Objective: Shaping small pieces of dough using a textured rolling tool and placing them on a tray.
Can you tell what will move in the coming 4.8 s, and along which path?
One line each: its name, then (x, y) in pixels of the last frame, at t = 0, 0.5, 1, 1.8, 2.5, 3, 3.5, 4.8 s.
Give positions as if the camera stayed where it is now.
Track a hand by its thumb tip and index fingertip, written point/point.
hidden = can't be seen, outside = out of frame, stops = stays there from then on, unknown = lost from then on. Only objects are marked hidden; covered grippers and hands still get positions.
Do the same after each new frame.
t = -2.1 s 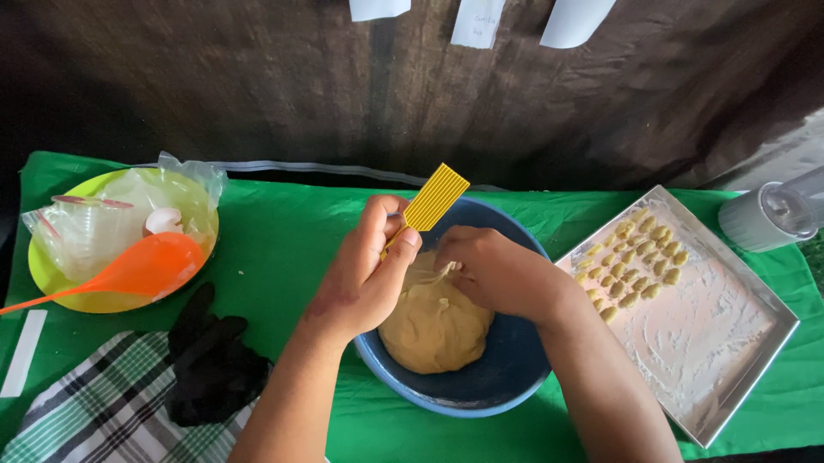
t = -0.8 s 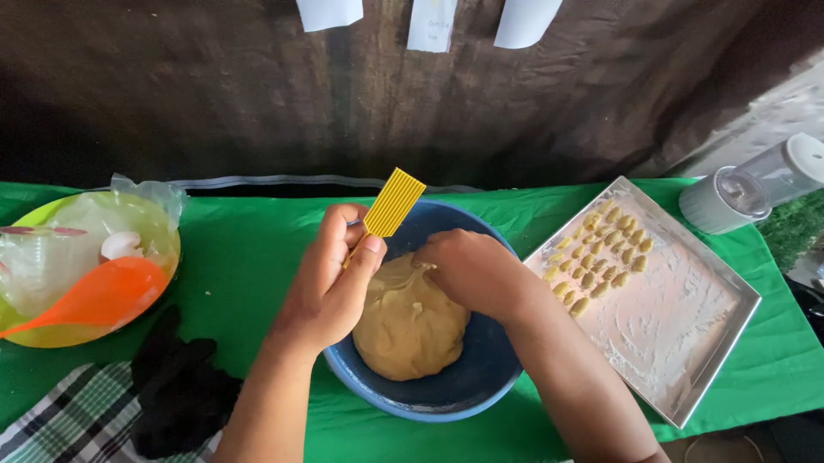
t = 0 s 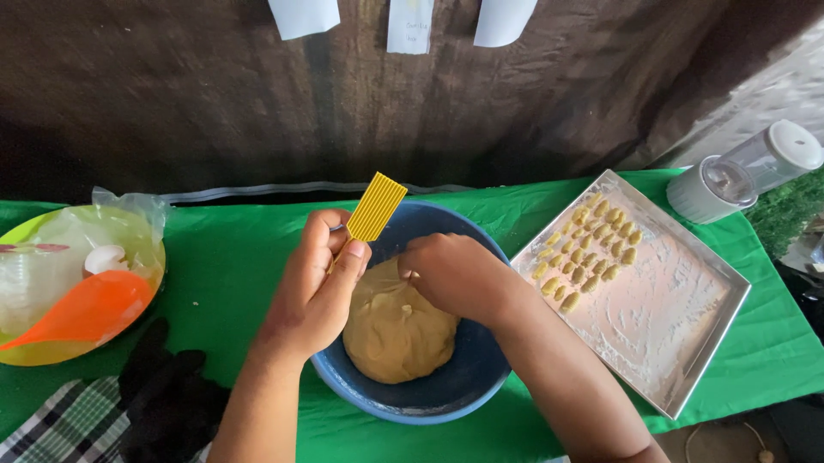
yellow ridged dough-shaping board: (372, 213) (372, 215) (374, 214) (376, 215) (349, 199) (351, 200) (372, 211) (382, 222)
small piece of dough: hidden hidden hidden (406, 258) (400, 238) (402, 238) (404, 238) (374, 241)
left hand: (355, 246)/(362, 226) (354, 247)/(361, 227) (356, 249)/(361, 228) (358, 245)/(363, 226) (344, 239)/(343, 214) (346, 241)/(343, 214) (357, 245)/(354, 214) (365, 245)/(373, 238)
right hand: (414, 280)/(411, 277) (403, 268)/(398, 272) (410, 269)/(405, 262) (409, 250)/(406, 251) (387, 246)/(392, 231) (397, 238)/(402, 247) (388, 258)/(398, 230) (378, 248)/(383, 235)

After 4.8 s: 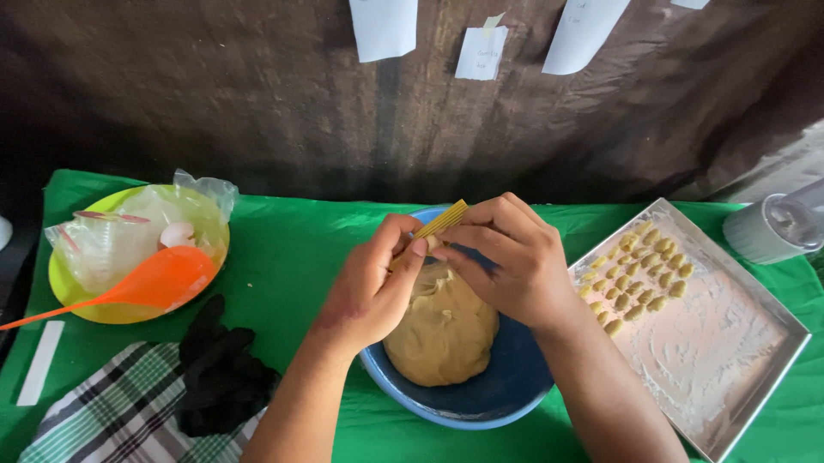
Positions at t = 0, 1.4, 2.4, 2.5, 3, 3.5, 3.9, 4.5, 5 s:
yellow ridged dough-shaping board: (436, 225) (433, 227) (437, 227) (437, 227) (452, 242) stops
left hand: (419, 245)/(426, 240) (428, 256)/(423, 242) (413, 253)/(425, 244) (422, 253)/(426, 241) (437, 264)/(434, 249) (418, 247)/(429, 252) (440, 262)/(434, 253) (436, 267)/(431, 255) (425, 263)/(433, 251)

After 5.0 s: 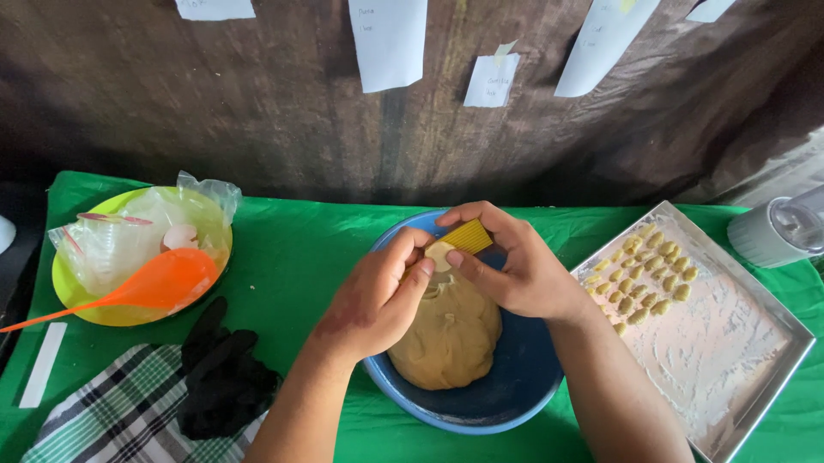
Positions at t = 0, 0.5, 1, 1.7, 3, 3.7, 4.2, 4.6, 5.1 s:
right hand: (453, 257)/(443, 225) (451, 271)/(441, 223) (458, 245)/(445, 235) (446, 262)/(441, 234) (451, 259)/(441, 228) (450, 253)/(440, 208) (453, 252)/(440, 210) (463, 241)/(440, 212) (447, 264)/(435, 206)

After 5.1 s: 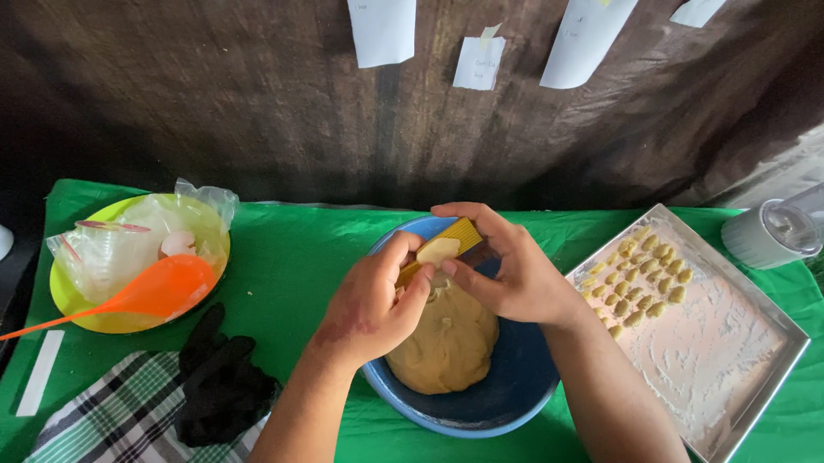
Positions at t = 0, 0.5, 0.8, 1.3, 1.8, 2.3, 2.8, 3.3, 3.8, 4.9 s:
left hand: (432, 272)/(428, 261) (430, 279)/(430, 261) (415, 254)/(427, 260) (431, 269)/(430, 264) (425, 261)/(431, 264) (431, 265)/(435, 265) (423, 257)/(426, 268) (434, 260)/(425, 265) (437, 263)/(425, 269) (427, 259)/(424, 271)
right hand: (443, 267)/(431, 210) (440, 273)/(431, 206) (438, 270)/(431, 203) (445, 261)/(430, 207) (449, 252)/(442, 228) (453, 244)/(446, 236) (457, 243)/(439, 239) (454, 253)/(438, 228) (445, 262)/(437, 225) (455, 242)/(437, 239)

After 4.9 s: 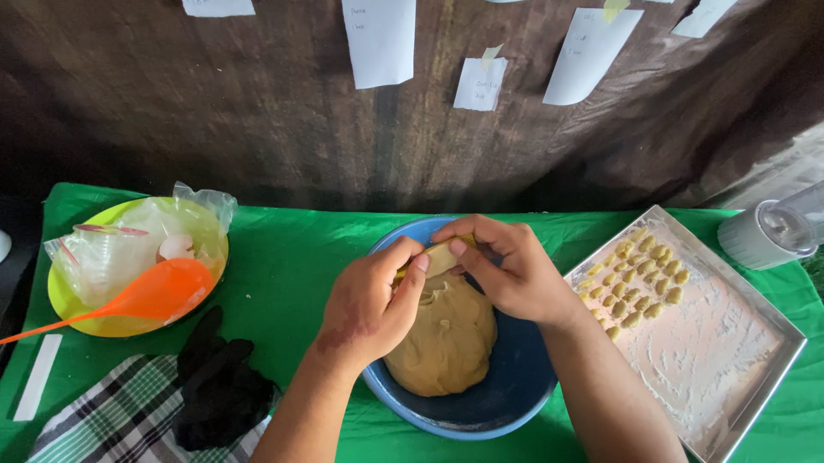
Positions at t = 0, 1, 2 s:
right hand: (452, 244)/(435, 242) (452, 255)/(437, 208) (452, 241)/(440, 243)

